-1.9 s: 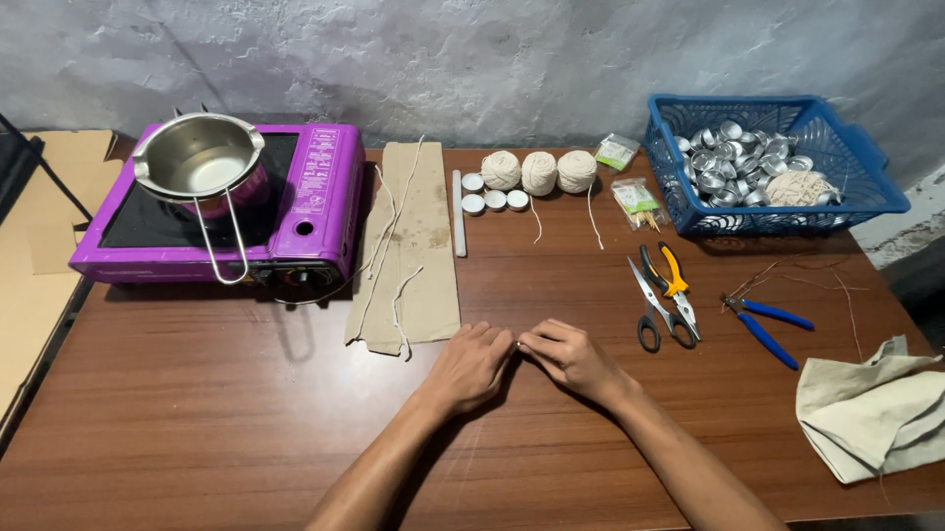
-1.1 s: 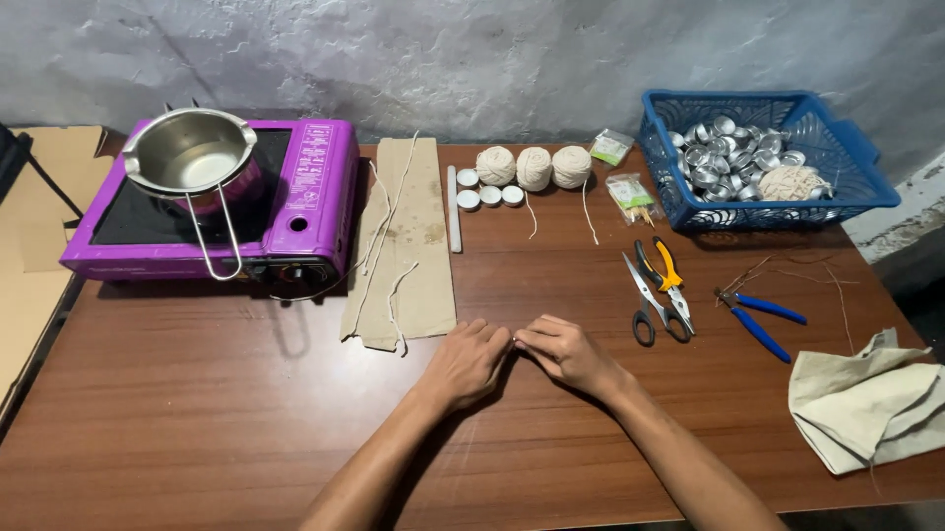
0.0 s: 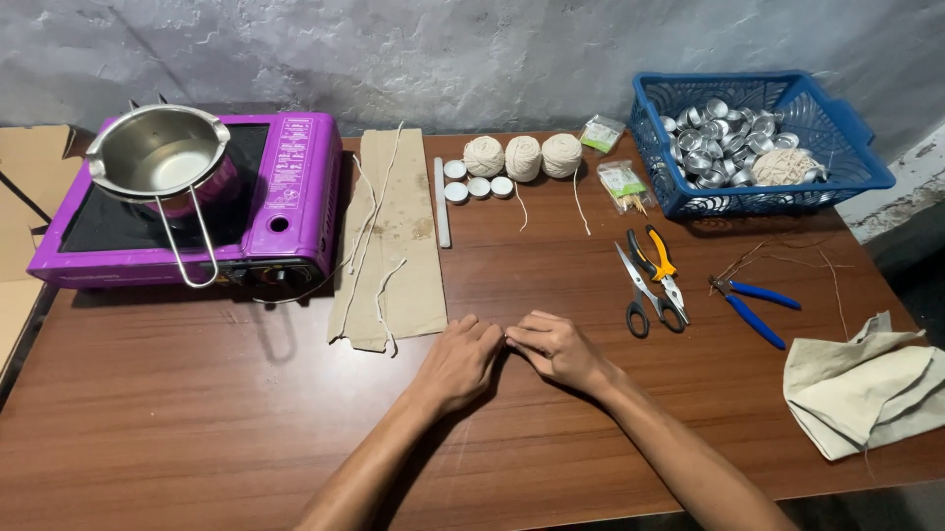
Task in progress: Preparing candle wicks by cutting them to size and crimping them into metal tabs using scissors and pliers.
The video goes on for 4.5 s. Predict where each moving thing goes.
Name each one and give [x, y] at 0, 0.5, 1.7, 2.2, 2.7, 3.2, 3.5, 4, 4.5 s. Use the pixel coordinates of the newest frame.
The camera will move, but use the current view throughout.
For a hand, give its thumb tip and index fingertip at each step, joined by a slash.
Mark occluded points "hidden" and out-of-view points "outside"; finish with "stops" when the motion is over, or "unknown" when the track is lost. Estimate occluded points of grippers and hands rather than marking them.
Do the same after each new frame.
short piece of thin copper wire: hidden hidden hidden [564, 344] [519, 348] [520, 365] [520, 376] [523, 382] [523, 386]
right hand: [510, 345]/[501, 339] [530, 323]/[523, 305] [758, 269]/[754, 273] [586, 350]/[585, 347] [531, 361]/[528, 356] [513, 343]/[507, 329] stops

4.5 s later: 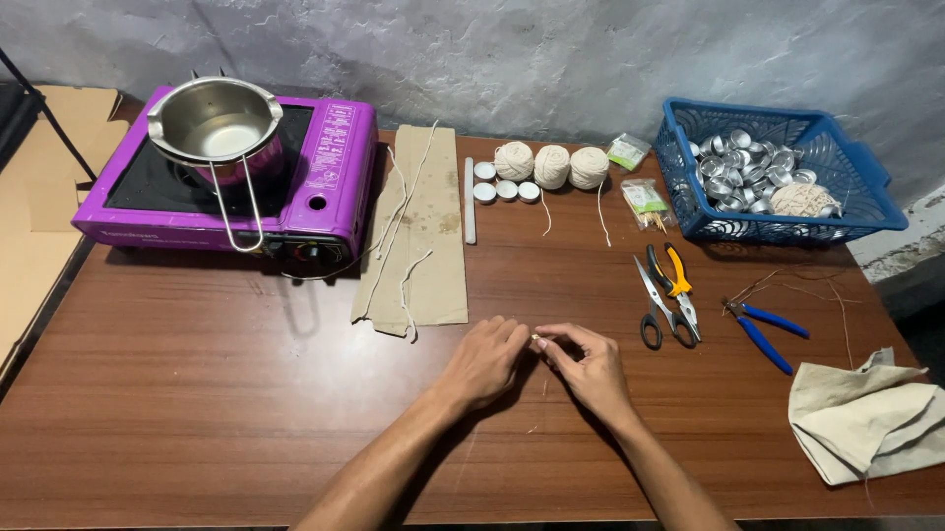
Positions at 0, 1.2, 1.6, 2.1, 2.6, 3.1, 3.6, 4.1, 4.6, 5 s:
short piece of thin copper wire: [545, 381] [548, 381] hidden hidden hidden hidden [558, 381] [563, 389] [568, 396] [572, 402]

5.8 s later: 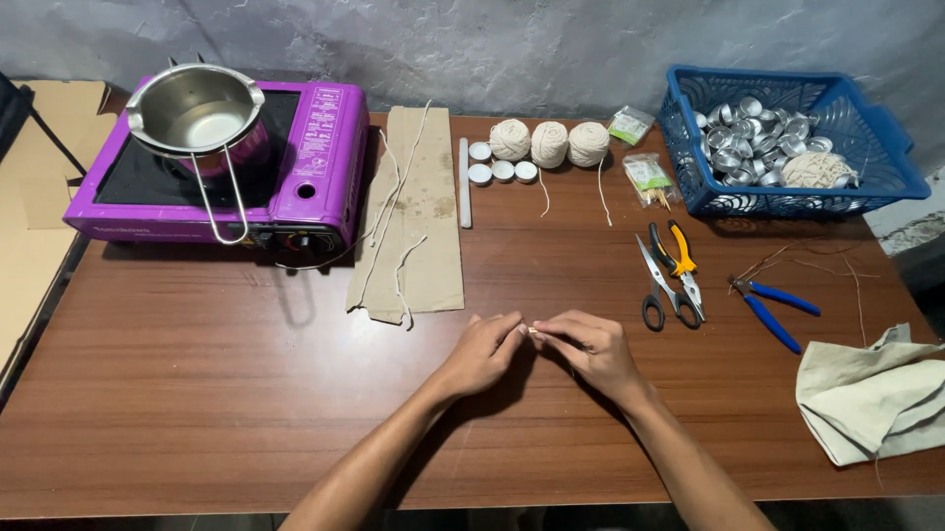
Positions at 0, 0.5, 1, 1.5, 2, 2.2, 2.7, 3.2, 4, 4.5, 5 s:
pair of wooden toothpicks: [532, 330] [531, 325] [531, 329] [532, 329] [533, 332] [542, 335] [544, 352] [539, 330] [544, 337] stops
short piece of thin copper wire: hidden hidden hidden hidden hidden hidden hidden [544, 343] [552, 350] [557, 355] [559, 357]
blue-handled wire cutters: [762, 298] [762, 298] [762, 298] [762, 298] [762, 298] [762, 298] [762, 298] [762, 298] [755, 298] [768, 293] [614, 359]
left hand: [522, 329]/[516, 347] [516, 324]/[515, 346] [515, 326]/[516, 349] [522, 329]/[516, 348] [519, 329]/[517, 349] [522, 332]/[520, 356] [526, 344]/[516, 367] [519, 325]/[518, 350] [525, 332]/[511, 354] [528, 332]/[510, 356] [528, 339]/[516, 364]
right hand: [537, 336]/[532, 329] [538, 330]/[530, 321] [539, 332]/[531, 327] [537, 335]/[531, 328] [539, 337]/[533, 329] [546, 336]/[538, 328] [550, 340]/[548, 344] [546, 347]/[539, 342] [734, 307]/[743, 285] [754, 302]/[770, 298] [616, 368]/[623, 369]

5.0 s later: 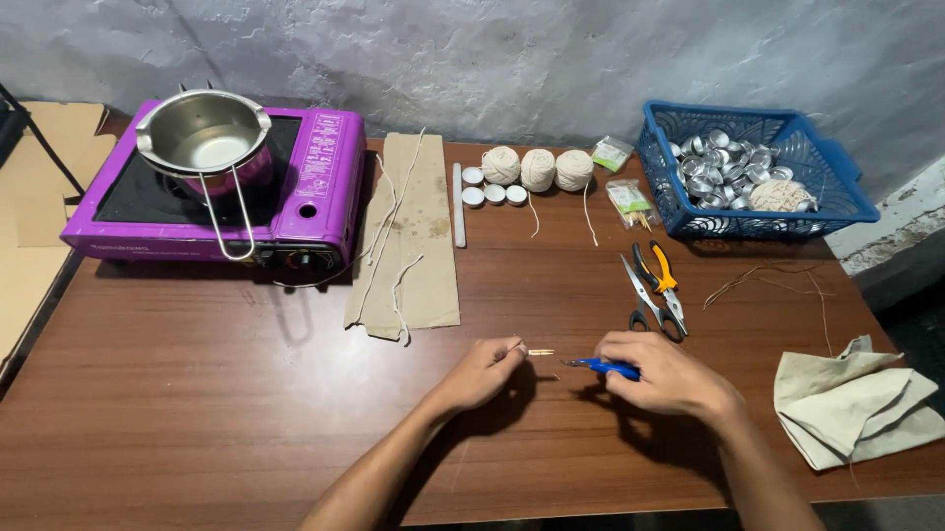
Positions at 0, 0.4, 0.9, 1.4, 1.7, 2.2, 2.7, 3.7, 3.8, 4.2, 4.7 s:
pair of wooden toothpicks: [540, 353] [540, 352] [540, 352] [537, 346] [535, 343] [535, 338] [527, 330] [533, 335] [532, 336] [530, 334] [525, 329]
blue-handled wire cutters: [605, 366] [589, 358] [583, 356] [572, 352] [571, 347] [573, 343] [574, 339] [717, 288] [714, 288] [723, 294] [723, 294]
yellow and black needle-nose pliers: [666, 283] [666, 283] [666, 283] [666, 283] [666, 283] [666, 283] [666, 283] [666, 283] [666, 283] [665, 279] [696, 251]
left hand: [523, 350]/[511, 375] [522, 350]/[512, 374] [523, 350]/[513, 374] [517, 343]/[509, 369] [517, 340]/[510, 368] [519, 341]/[516, 367] [510, 332]/[510, 360] [518, 333]/[504, 360] [518, 333]/[504, 360] [514, 337]/[508, 362] [507, 330]/[502, 352]
right hand: [607, 376]/[613, 377] [587, 370]/[603, 372] [581, 368]/[605, 374] [569, 364]/[594, 364] [568, 363]/[593, 363] [565, 362]/[592, 365] [569, 361]/[596, 364] [712, 288]/[732, 291] [708, 287]/[729, 286] [643, 281]/[667, 260] [695, 254]/[742, 217]

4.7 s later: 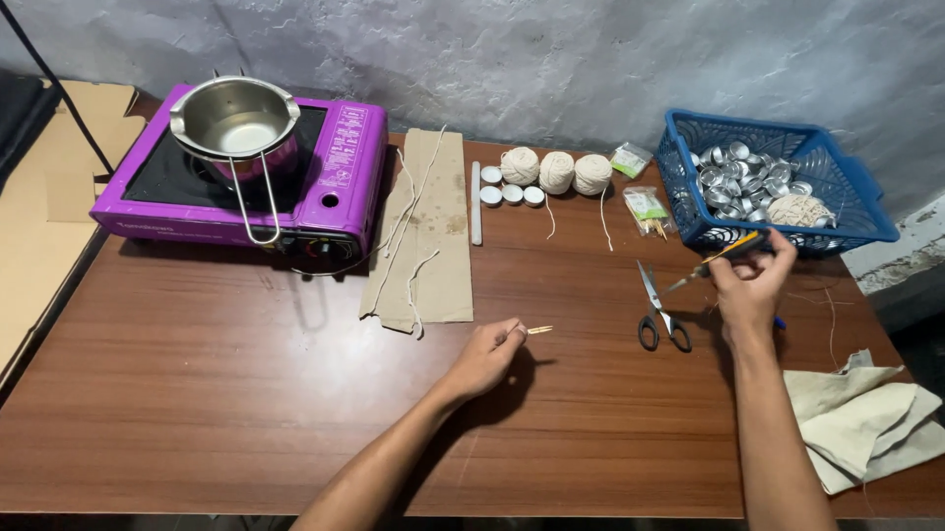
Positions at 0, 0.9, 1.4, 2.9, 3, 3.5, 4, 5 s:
yellow and black needle-nose pliers: [715, 261] [579, 345] [570, 343] [582, 340] [592, 330] [612, 326] [602, 337] [599, 340]
right hand: [713, 265]/[763, 230] [591, 373]/[585, 337] [544, 343]/[544, 333] [582, 355]/[597, 350] [591, 344]/[608, 343] [596, 345]/[618, 347] [586, 354]/[613, 357] [583, 358]/[610, 361]

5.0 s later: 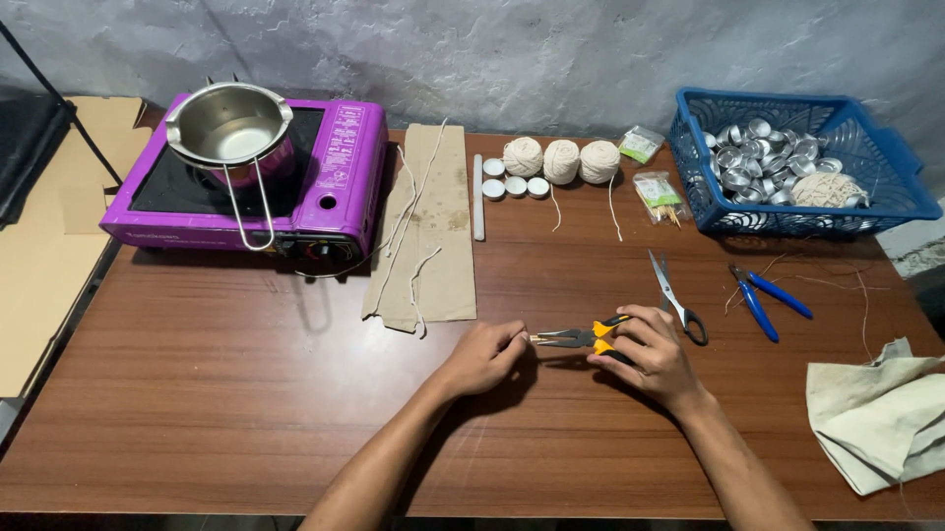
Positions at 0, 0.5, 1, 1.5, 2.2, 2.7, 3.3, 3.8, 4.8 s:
yellow and black needle-nose pliers: [601, 338] [600, 338] [600, 339] [601, 339] [602, 337] [602, 339] [602, 338] [610, 327] [571, 376]
right hand: [589, 355]/[618, 357] [589, 355]/[617, 357] [589, 355]/[621, 357] [591, 355]/[620, 354] [589, 355]/[618, 355] [589, 356]/[616, 356] [590, 357]/[618, 359] [596, 345]/[627, 352] [572, 383]/[571, 407]

